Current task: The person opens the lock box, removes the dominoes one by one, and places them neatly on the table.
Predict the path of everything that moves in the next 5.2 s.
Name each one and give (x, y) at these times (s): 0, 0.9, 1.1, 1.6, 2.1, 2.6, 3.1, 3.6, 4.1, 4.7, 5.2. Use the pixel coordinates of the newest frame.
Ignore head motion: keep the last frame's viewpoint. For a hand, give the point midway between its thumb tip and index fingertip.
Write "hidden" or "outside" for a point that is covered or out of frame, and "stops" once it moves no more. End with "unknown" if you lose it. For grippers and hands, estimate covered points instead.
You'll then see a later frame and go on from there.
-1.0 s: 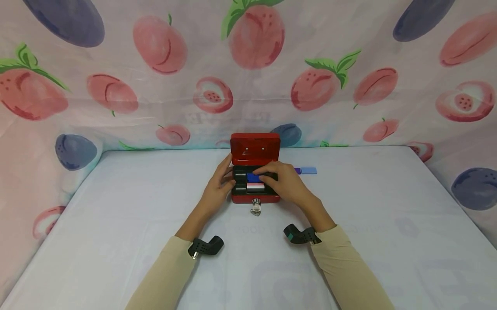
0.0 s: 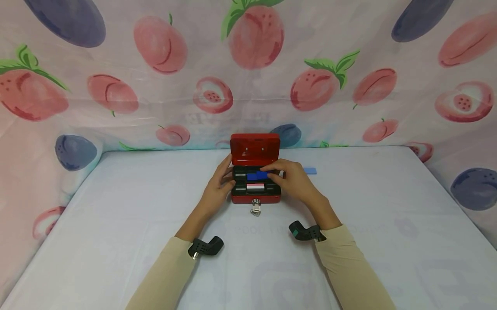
blue domino: (260, 175) (265, 173) (266, 170) (285, 163) (292, 169) (296, 170) (294, 176) stops
right hand: (265, 172) (265, 173) (267, 171) (286, 165) (294, 168) (298, 171) (296, 176) stops

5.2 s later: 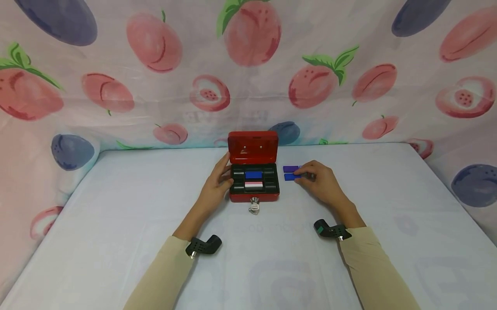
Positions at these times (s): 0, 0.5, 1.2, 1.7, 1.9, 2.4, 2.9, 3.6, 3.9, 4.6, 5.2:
right hand: (296, 178) (297, 177) (297, 177) (297, 177) (297, 176) (297, 176) (297, 176) (296, 172) (290, 167) (262, 168) (256, 171)

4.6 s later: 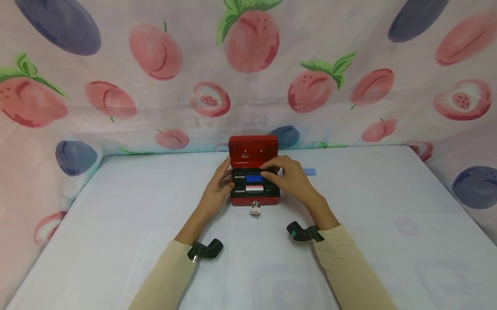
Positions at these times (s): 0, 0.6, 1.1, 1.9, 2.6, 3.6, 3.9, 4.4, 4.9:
right hand: (263, 172) (257, 174) (255, 175) (255, 176) (255, 175) (255, 179) stops

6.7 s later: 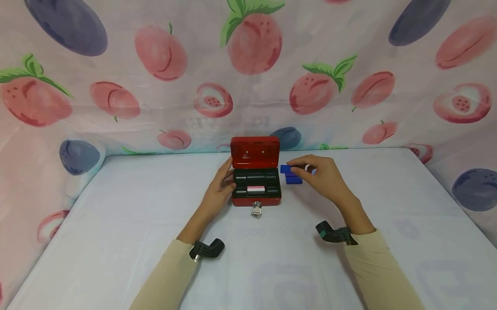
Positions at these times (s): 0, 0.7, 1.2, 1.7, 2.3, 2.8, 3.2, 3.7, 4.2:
blue domino: (288, 170) (303, 170) (310, 171) (311, 176) (311, 181) stops
right hand: (291, 167) (305, 167) (313, 168) (314, 174) (314, 179) stops

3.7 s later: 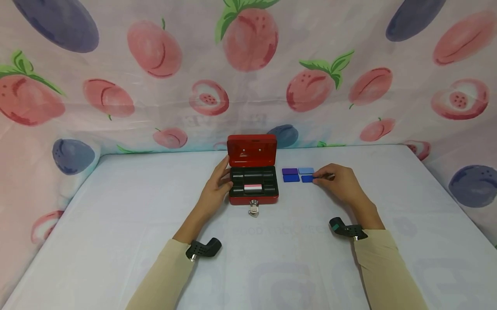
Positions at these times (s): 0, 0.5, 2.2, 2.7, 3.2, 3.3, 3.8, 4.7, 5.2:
right hand: (315, 179) (315, 178) (314, 178) (314, 177) (313, 174) (312, 172) (299, 168) (258, 182) (254, 190)

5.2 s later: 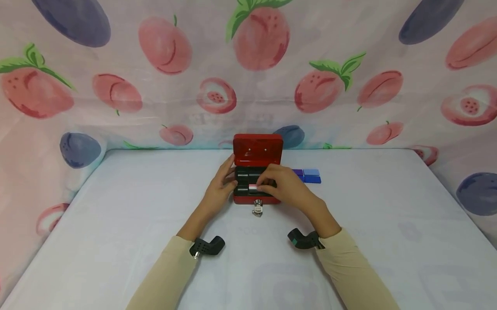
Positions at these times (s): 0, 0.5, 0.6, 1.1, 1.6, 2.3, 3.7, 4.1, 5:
white domino: (256, 186) (255, 185) (255, 185) (255, 185) (255, 185) (257, 181) (263, 179) (265, 179) (272, 174)
right hand: (259, 189) (258, 189) (258, 189) (258, 190) (258, 189) (261, 183) (266, 180) (269, 180) (278, 174)

